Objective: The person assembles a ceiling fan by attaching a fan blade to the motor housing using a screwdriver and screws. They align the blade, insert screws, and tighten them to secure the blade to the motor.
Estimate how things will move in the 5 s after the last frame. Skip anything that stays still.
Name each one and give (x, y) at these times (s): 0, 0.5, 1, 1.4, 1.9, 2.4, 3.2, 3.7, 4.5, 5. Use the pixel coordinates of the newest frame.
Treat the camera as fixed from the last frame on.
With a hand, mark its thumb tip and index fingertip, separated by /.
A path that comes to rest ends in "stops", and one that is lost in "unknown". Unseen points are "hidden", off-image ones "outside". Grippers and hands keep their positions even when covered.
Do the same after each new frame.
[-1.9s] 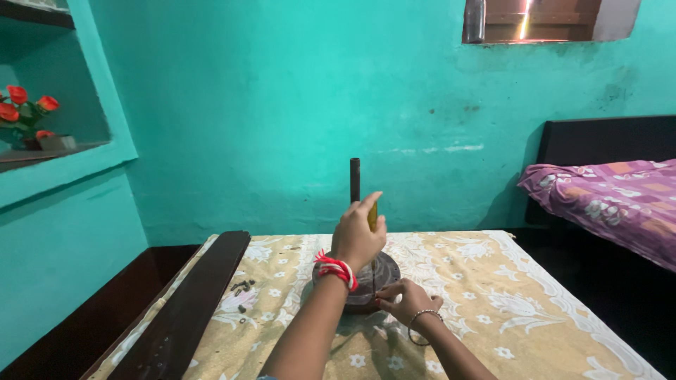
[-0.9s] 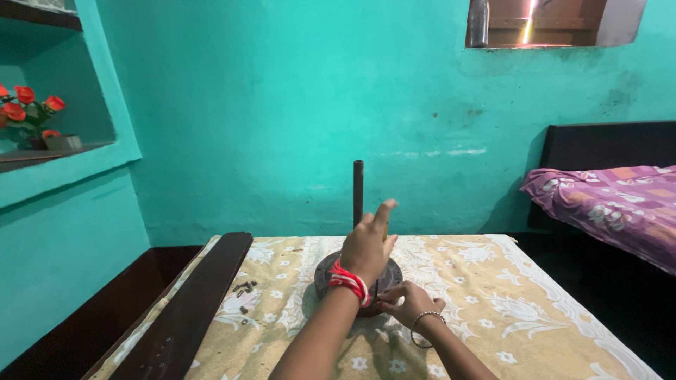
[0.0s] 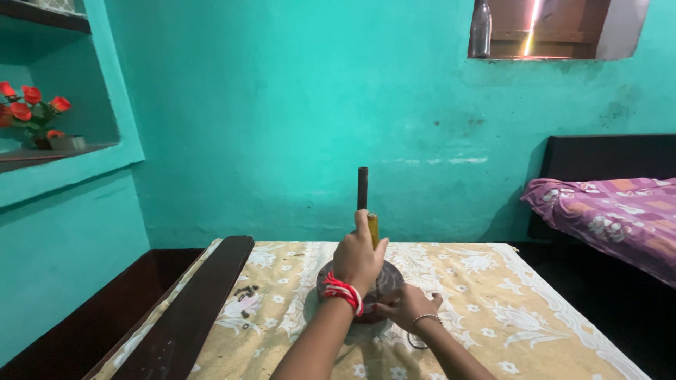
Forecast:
yellow-handled screwdriver: (373, 239) (322, 246) (274, 270) (229, 300) (216, 314) (214, 318) (227, 316) (240, 310) (243, 311) (252, 310)
small dark screw: hidden hidden hidden (272, 302) (240, 307) (239, 310) (242, 320) (252, 308) (263, 302) (270, 301)
left hand: (386, 239)/(365, 214) (332, 232)/(305, 221) (280, 263)/(284, 268) (250, 292)/(247, 286) (233, 306)/(235, 306) (231, 311)/(235, 311) (242, 311)/(245, 309) (249, 307)/(247, 303) (262, 309)/(260, 296) (265, 307)/(261, 307)
right hand: (377, 311)/(383, 308) (384, 301)/(382, 300) (351, 287)/(345, 281) (277, 301)/(272, 296) (244, 309)/(236, 302) (244, 314)/(240, 308) (245, 322)/(241, 312) (254, 313)/(257, 307) (275, 298)/(272, 298) (277, 293)/(273, 295)

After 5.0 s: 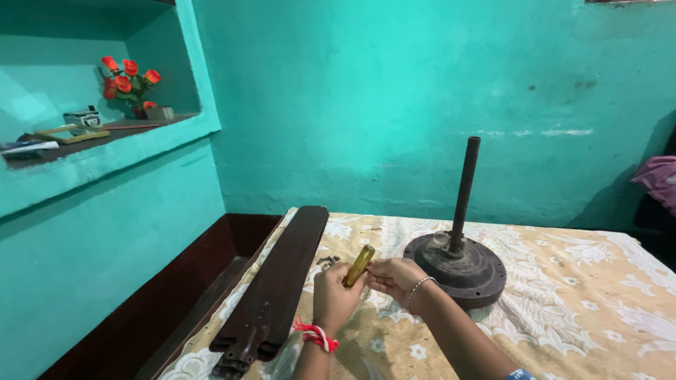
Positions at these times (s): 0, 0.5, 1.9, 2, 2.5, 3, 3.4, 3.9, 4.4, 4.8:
yellow-handled screwdriver: (353, 278) (345, 271) (336, 267) (336, 265) (338, 257) (343, 254) (338, 259) (347, 255) (347, 262) (344, 260)
small dark screw: (368, 270) (362, 269) (356, 261) (357, 263) (388, 266) (358, 262) (349, 259) (353, 260) (357, 259) (353, 263)
left hand: (365, 276)/(361, 275) (363, 271)/(362, 265) (354, 259)/(351, 265) (353, 258)/(353, 264) (341, 259)/(344, 268) (355, 254)/(356, 249) (350, 258)/(349, 256) (352, 258)/(343, 264) (355, 256)/(346, 256) (352, 256)/(344, 250)
right hand: (373, 264)/(368, 265) (369, 265)/(364, 265) (360, 264)/(358, 259) (362, 266)/(360, 260) (389, 271)/(393, 264) (364, 267)/(360, 259) (355, 260)/(351, 264) (358, 264)/(354, 264) stops

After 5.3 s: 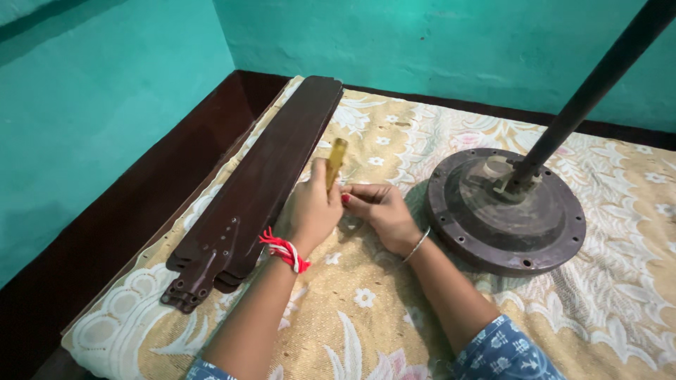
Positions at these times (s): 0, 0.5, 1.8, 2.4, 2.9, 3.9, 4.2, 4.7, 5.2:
yellow-handled screwdriver: (332, 176) (304, 180) (300, 173) (393, 182) (401, 190) (400, 161) (426, 139) (508, 147) (496, 139)
left hand: (335, 184)/(325, 169) (317, 189)/(314, 185) (312, 180)/(310, 171) (410, 181)/(406, 177) (415, 188)/(410, 191) (407, 161)/(409, 161) (434, 146)/(425, 133) (514, 156)/(517, 66) (503, 148)/(501, 62)
right hand: (348, 199)/(339, 191) (342, 206)/(338, 196) (486, 173)/(525, 147) (570, 109)/(548, 129) (562, 91)/(536, 121) (530, 159)/(528, 157) (493, 216)/(529, 170) (501, 212)/(529, 170) (510, 208)/(530, 174)

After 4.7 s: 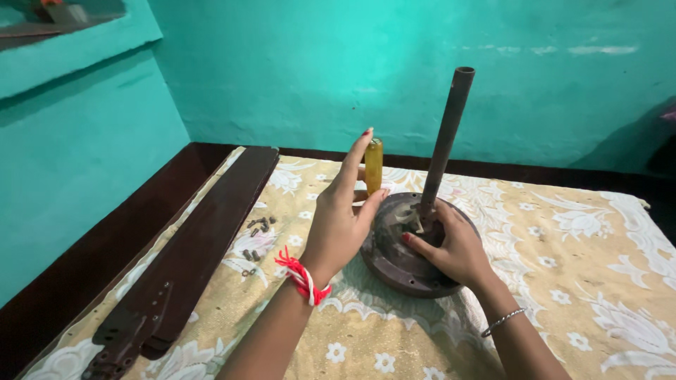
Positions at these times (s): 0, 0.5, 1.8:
yellow-handled screwdriver: (374, 185) (368, 180) (388, 179)
left hand: (383, 191)/(362, 131) (377, 186)/(355, 128) (398, 183)/(402, 124)
right hand: (405, 239)/(422, 202) (414, 234)/(426, 205) (405, 213)/(423, 192)

